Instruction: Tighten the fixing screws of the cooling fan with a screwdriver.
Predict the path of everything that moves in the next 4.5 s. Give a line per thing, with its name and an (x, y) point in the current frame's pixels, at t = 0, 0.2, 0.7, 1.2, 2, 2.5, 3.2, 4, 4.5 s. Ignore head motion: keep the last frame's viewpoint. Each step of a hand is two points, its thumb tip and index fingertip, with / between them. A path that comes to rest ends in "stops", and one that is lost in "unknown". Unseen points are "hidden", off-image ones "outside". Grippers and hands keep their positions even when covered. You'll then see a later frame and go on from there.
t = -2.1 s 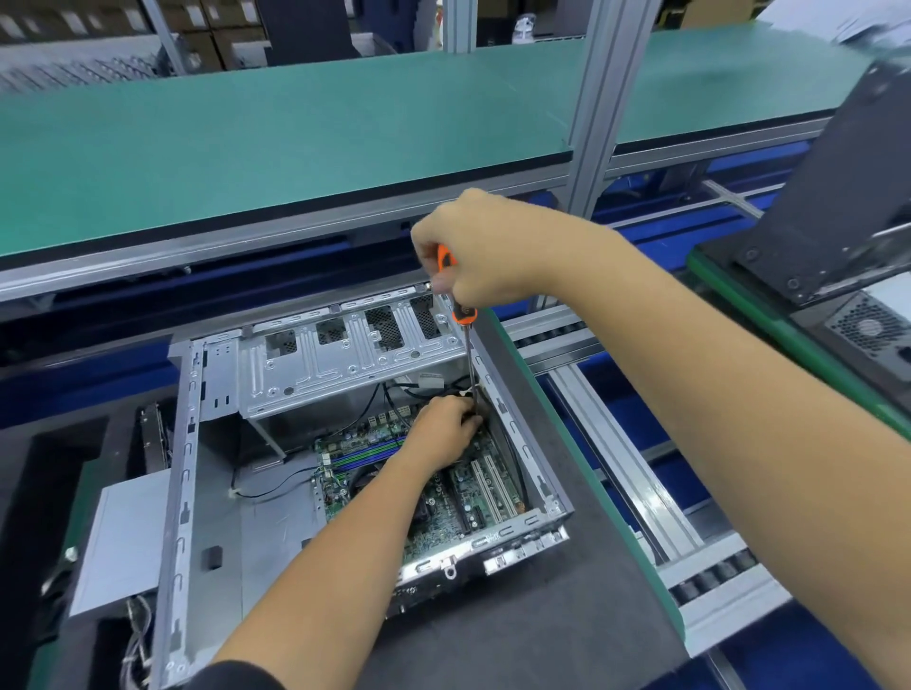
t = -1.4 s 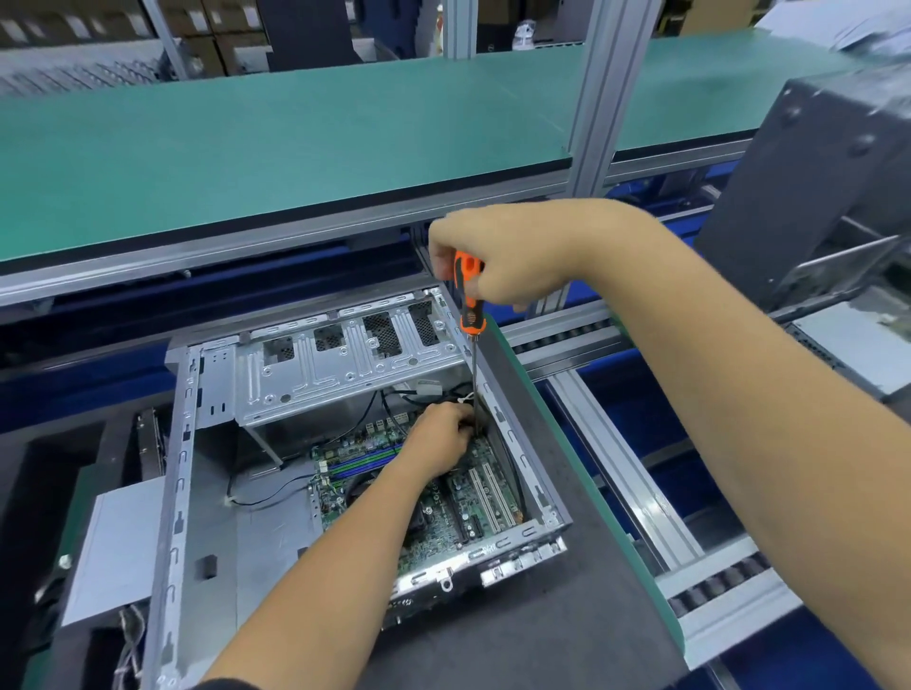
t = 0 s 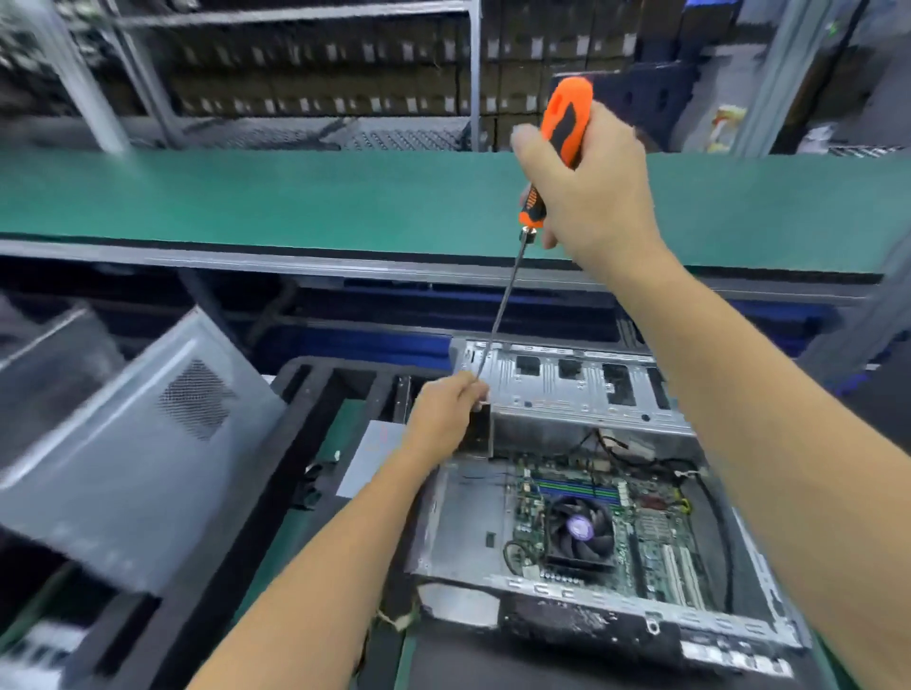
orange and black screwdriver: (531, 221) (425, 250) (308, 394) (322, 468) (331, 475) (380, 348) (705, 210) (814, 261) (796, 273)
small metal screw: hidden hidden hidden hidden hidden hidden (555, 399) (631, 440) (627, 445)
left hand: (475, 384)/(481, 406) (385, 405)/(399, 433) (310, 536)/(330, 556) (321, 634)/(337, 626) (336, 641)/(341, 643) (341, 477)/(345, 466) (555, 405)/(557, 401) (631, 451)/(630, 441) (622, 452)/(639, 446)
right hand: (523, 118)/(554, 149) (410, 167)/(444, 192) (286, 340)/(307, 336) (294, 432)/(312, 419) (303, 435)/(319, 424) (361, 286)/(385, 291) (732, 97)/(770, 115) (850, 161)/(887, 175) (828, 180)/(851, 191)

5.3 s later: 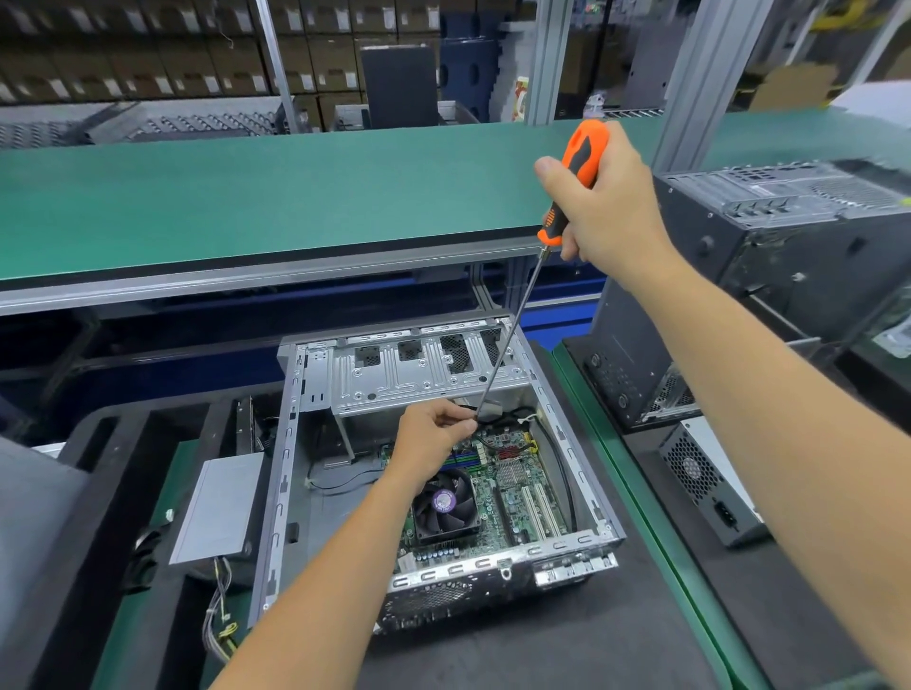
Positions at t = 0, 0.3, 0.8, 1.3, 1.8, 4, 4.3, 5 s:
orange and black screwdriver: (549, 236) (553, 239) (560, 252) (535, 356) (532, 433) stops
small metal screw: (475, 417) (478, 423) (500, 445) hidden hidden hidden hidden hidden
left hand: (474, 424)/(474, 418) (482, 428)/(474, 432) (501, 448)/(499, 449) (532, 527)/(522, 518) (522, 549)/(519, 552) (517, 540)/(513, 538) (514, 540)/(506, 548) (517, 544)/(506, 548)
right hand: (548, 149)/(578, 160) (554, 152)/(584, 164) (548, 169)/(570, 169) (507, 303)/(520, 297) (513, 403)/(519, 381) (522, 397)/(509, 391) (501, 365)/(547, 370) (512, 408)/(508, 375)

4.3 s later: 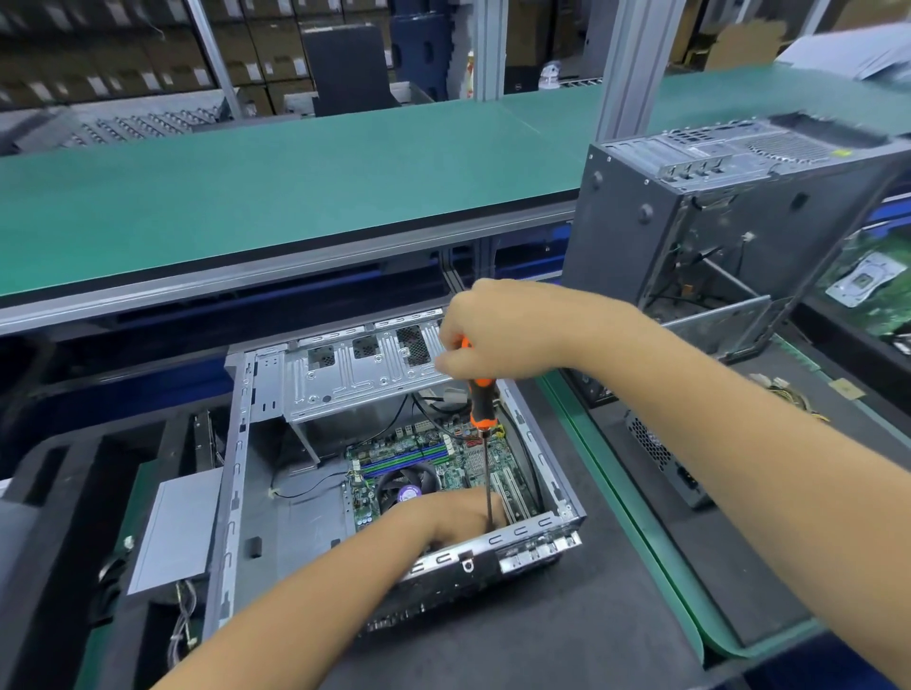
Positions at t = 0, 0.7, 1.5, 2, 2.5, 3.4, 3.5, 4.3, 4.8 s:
orange and black screwdriver: (484, 418) (478, 424) (485, 395) (477, 354) (200, 206) outside (1, 628) (27, 606) (8, 411)
left hand: (481, 529)/(473, 538) (485, 533)/(473, 538) (491, 534)/(478, 537) (508, 528)/(492, 538) (269, 395)/(243, 448) outside outside outside (133, 566)/(139, 561)
right hand: (437, 358)/(484, 359) (450, 402)/(445, 368) (450, 359)/(473, 344) (434, 308)/(462, 299) (125, 94)/(177, 103) outside outside outside outside

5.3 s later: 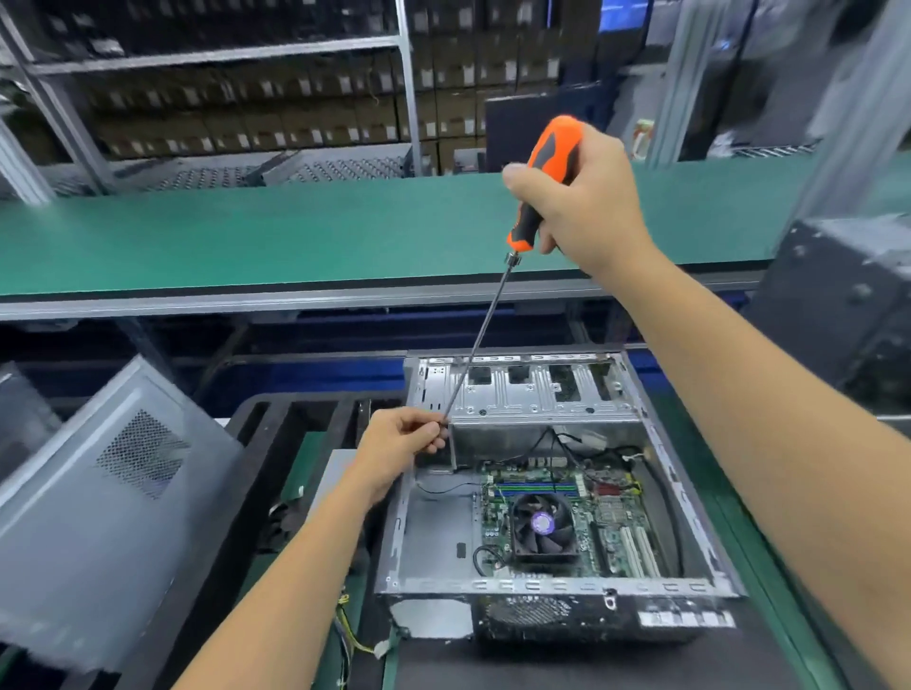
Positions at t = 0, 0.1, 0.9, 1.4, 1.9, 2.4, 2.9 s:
orange and black screwdriver: (520, 242) (560, 228) (747, 240) (757, 260) (769, 269) (772, 283) (748, 325)
small metal screw: (444, 424) (465, 415) (582, 422) (598, 447) (610, 448) (616, 458) hidden
left hand: (434, 431)/(446, 421) (456, 422)/(467, 415) (578, 435)/(590, 427) (596, 458)/(602, 448) (604, 459)/(617, 454) (606, 470)/(619, 467) (655, 532)/(653, 526)
right hand: (510, 166)/(546, 178) (554, 148)/(594, 160) (763, 159)/(798, 169) (769, 185)/(817, 193) (777, 196)/(833, 205) (776, 208)/(833, 217) (723, 264)/(766, 262)

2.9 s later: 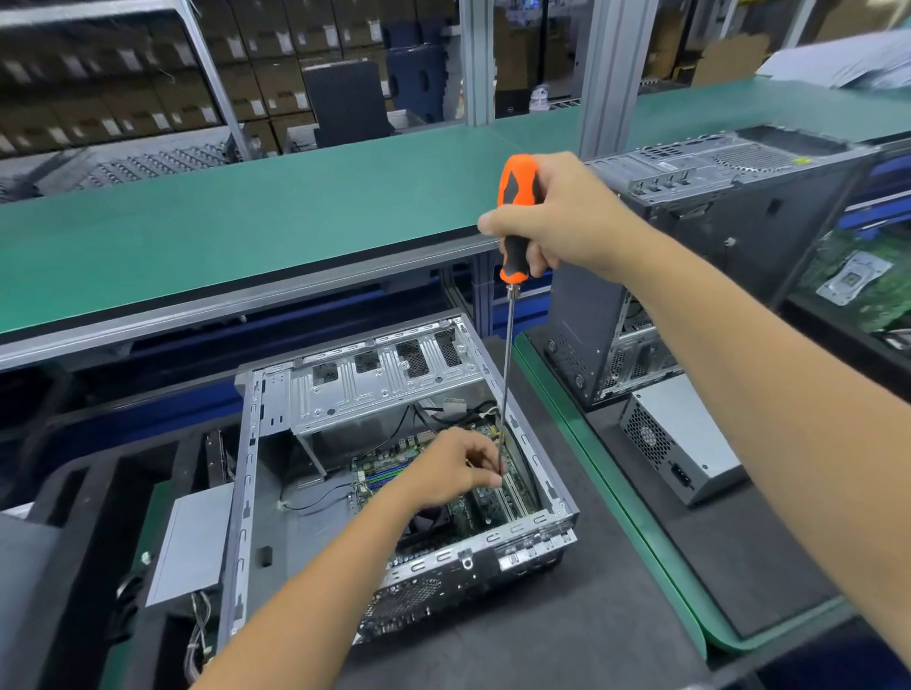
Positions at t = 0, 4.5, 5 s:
orange and black screwdriver: (514, 275) (492, 393) (494, 363)
right hand: (480, 219)/(513, 211) (443, 339)/(461, 331) (445, 302)/(470, 299)

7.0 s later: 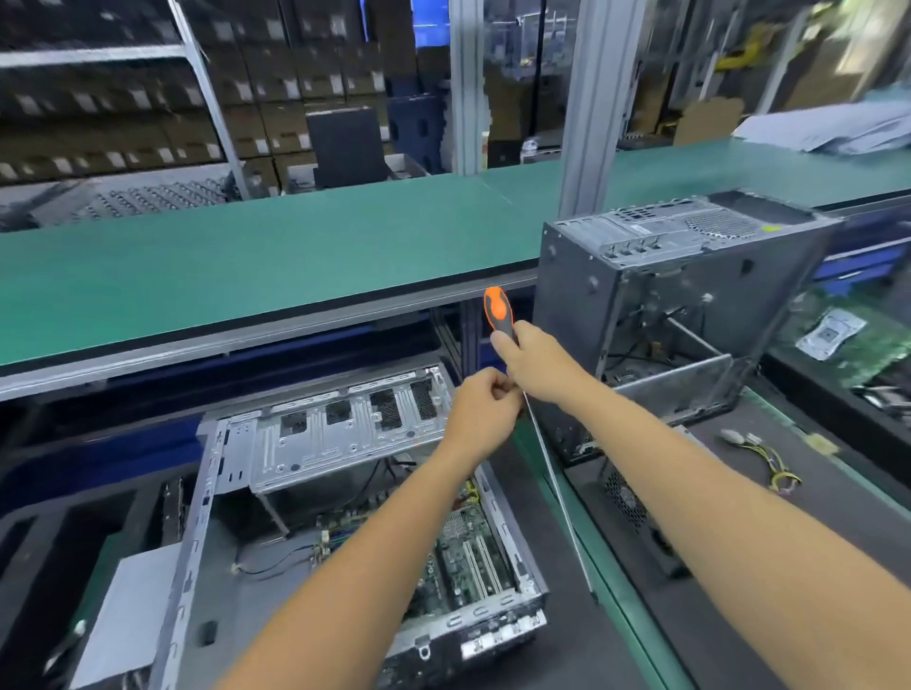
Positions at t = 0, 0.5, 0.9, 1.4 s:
orange and black screwdriver: (520, 377) (522, 472) (516, 535) (542, 672)
left hand: (513, 392)/(517, 399) (507, 424)/(505, 417) (503, 442)/(501, 438) (497, 472)/(495, 464)
right hand: (496, 330)/(509, 353) (512, 434)/(513, 447) (499, 473)/(491, 463) (503, 482)/(500, 480)

